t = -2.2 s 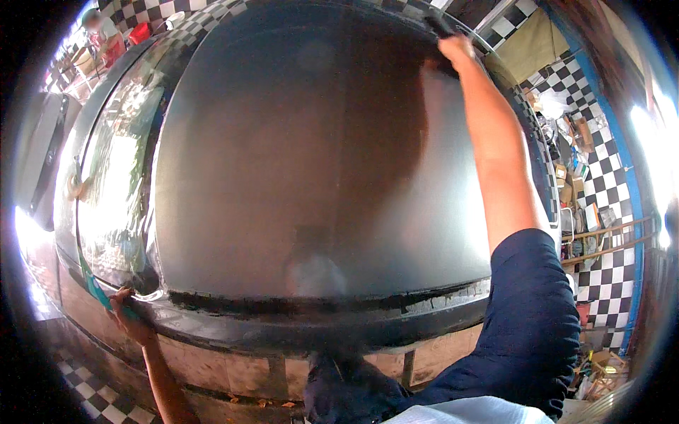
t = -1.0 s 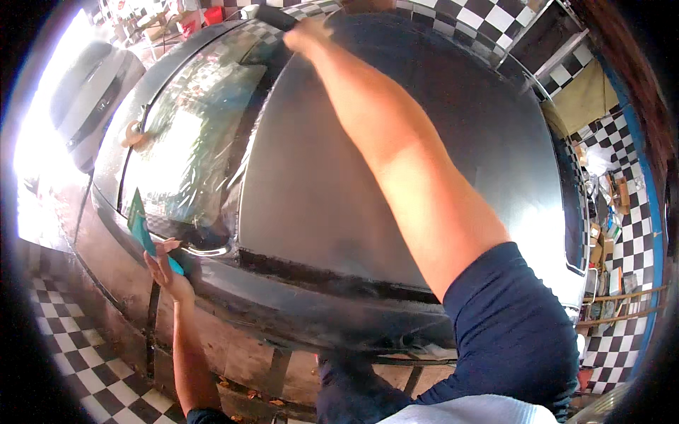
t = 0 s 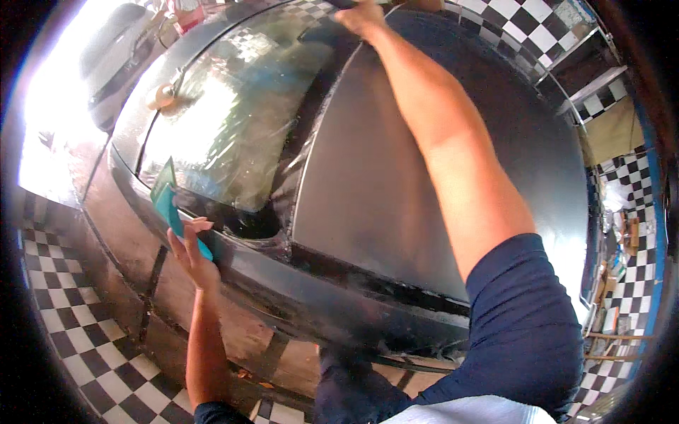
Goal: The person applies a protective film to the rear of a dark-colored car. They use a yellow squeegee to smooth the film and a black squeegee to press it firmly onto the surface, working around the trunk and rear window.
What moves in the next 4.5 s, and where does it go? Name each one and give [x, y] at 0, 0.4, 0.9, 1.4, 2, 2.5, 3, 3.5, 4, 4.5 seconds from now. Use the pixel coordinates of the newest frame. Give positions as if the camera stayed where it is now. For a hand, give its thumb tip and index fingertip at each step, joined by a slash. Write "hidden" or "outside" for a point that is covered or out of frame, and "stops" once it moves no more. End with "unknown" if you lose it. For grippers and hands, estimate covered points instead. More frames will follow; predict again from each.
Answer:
black squeegee: [344, 5] [429, 9] [316, 8] hidden hidden hidden hidden [388, 29] [272, 224] [272, 295]
left hand: [183, 233]/[191, 228] [188, 230]/[197, 226] [185, 233]/[196, 231] [183, 236]/[189, 230] [185, 235]/[194, 231] [184, 237]/[189, 230] [187, 231]/[196, 227] [189, 223]/[196, 220] [189, 213]/[194, 213] [193, 216]/[197, 210]
right hand: [332, 18]/[342, 18] [412, 21]/[420, 18] [317, 20]/[329, 15] [385, 5]/[394, 3] outside [341, 5]/[350, 2] [354, 14]/[360, 13] [377, 40]/[380, 37] [287, 233]/[270, 220] [304, 300]/[259, 282]

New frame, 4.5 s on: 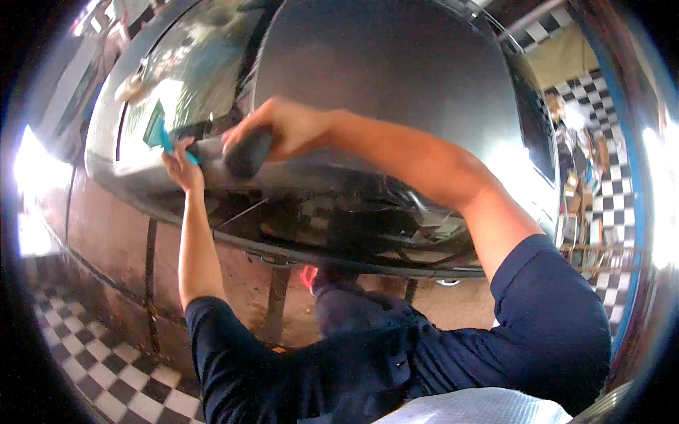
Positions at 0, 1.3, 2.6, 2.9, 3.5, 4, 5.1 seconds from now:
teal squeegee with yellow blade: [159, 132] [321, 96] [258, 151] [240, 273] [284, 305] [251, 315] [279, 330]
black squeegee: [246, 151] [486, 111] [492, 191] [463, 243] [562, 236] [539, 210] [473, 276]
left hand: [179, 145]/[181, 143] [339, 121]/[331, 114] [288, 167]/[287, 158] [264, 281]/[257, 277] [298, 324]/[280, 316] [269, 325]/[258, 320] [291, 344]/[289, 343]
right hand: [270, 154]/[236, 139] [479, 116]/[479, 111] [490, 193]/[497, 178] [471, 236]/[467, 225] [557, 229]/[559, 229] [538, 209]/[541, 201] [462, 281]/[471, 264]

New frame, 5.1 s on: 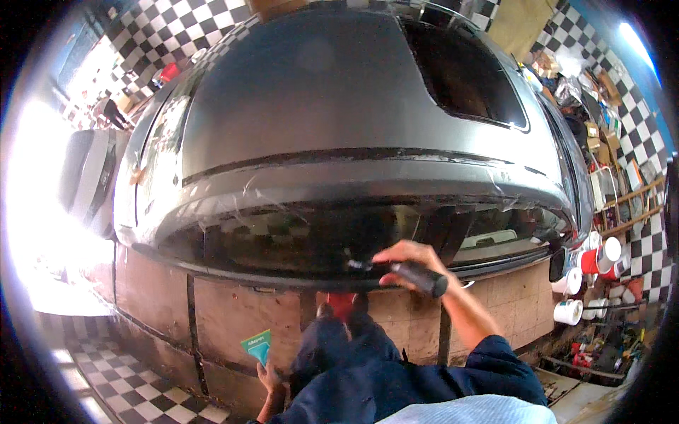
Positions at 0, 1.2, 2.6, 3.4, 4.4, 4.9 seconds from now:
teal squeegee with yellow blade: [259, 348] [282, 403] [188, 363] [130, 321] [109, 240] [107, 213]
black squeegee: [398, 271] [372, 341] [191, 325] [129, 314] [111, 240] [109, 215]
left hand: [269, 361]/[270, 360] [290, 405]/[291, 406] [193, 363]/[195, 365] [132, 317]/[133, 322] [113, 256]/[113, 258] [110, 217]/[110, 218]
right hand: [386, 280]/[383, 257] [373, 333]/[370, 330] [192, 331]/[191, 328] [98, 286]/[91, 282] [73, 166]/[73, 159] [72, 149]/[72, 142]

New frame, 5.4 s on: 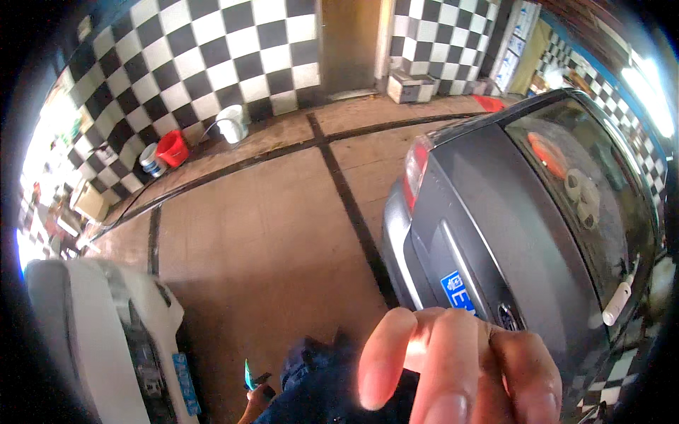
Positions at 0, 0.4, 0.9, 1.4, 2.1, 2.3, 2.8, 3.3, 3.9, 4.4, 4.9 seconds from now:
teal squeegee with yellow blade: [248, 376] [244, 282] [302, 125] [355, 100] [412, 74] [431, 79] [453, 72] [472, 75] [486, 82] [502, 88] [520, 98]
black squeegee: [262, 383] [252, 292] [309, 131] [364, 105] [416, 78] [436, 84] [457, 76] [475, 80] [486, 86] [502, 94] [519, 101]
red plastic stool: hidden hidden [519, 139] [519, 139] [519, 139] [519, 139] [519, 139] [519, 139] [523, 140] [497, 148] [514, 130]
left hand: [266, 383]/[264, 382] [251, 303]/[247, 298] [305, 136]/[301, 134] [357, 105]/[354, 104] [413, 79]/[411, 78] [431, 83]/[430, 82] [454, 75]/[452, 74] [472, 76]/[471, 77] [486, 83]/[484, 82] [500, 89]/[499, 90] [515, 94]/[516, 95]
right hand: [534, 412]/outside [398, 112]/[389, 88] [367, 123]/[368, 124] [398, 96]/[400, 97] [432, 160]/[430, 159] [437, 162]/[436, 164] [481, 116]/[481, 118] [495, 123]/[494, 124] [521, 140]/[519, 141] [495, 147]/[492, 150] [511, 114]/[513, 117]

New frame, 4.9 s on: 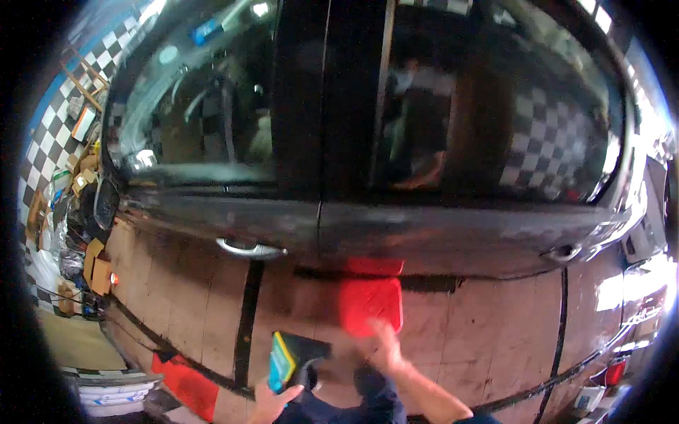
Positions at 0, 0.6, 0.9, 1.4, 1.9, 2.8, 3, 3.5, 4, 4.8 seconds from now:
teal squeegee with yellow blade: [280, 365] outside hidden outside outside outside outside outside outside outside
black squeegee: [307, 358] [577, 107] hidden outside outside outside outside outside outside outside
left hand: [302, 389]/[287, 384] outside/[366, 32] unknown
right hand: [370, 337]/[372, 326] [584, 123]/[592, 114] unknown

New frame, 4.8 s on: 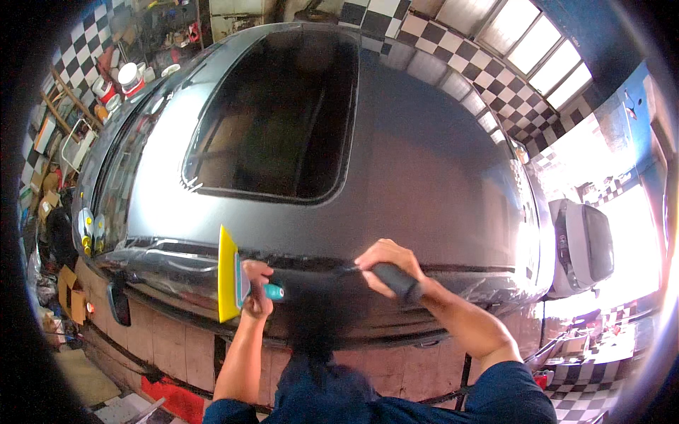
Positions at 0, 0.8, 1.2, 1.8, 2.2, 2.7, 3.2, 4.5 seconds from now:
teal squeegee with yellow blade: [234, 278] [213, 307] [225, 285] [245, 271] [247, 277] [242, 276] [240, 293] [240, 283]
black squeegee: [377, 272] [398, 85] [400, 211] [395, 230] [317, 276] [302, 250] [372, 67] [352, 120]
left hand: [260, 277]/[266, 274] [246, 301]/[250, 303] [255, 280]/[261, 275] [263, 269]/[268, 268] [262, 272]/[265, 271] [258, 271]/[266, 269] [267, 288]/[267, 286] [258, 281]/[264, 281]
right hand: [373, 264]/[372, 260] [394, 85]/[392, 81] [397, 206]/[396, 202] [380, 222]/[380, 216] [312, 268]/[309, 269] [309, 241]/[299, 236] [360, 70]/[367, 64] [343, 132]/[344, 122]

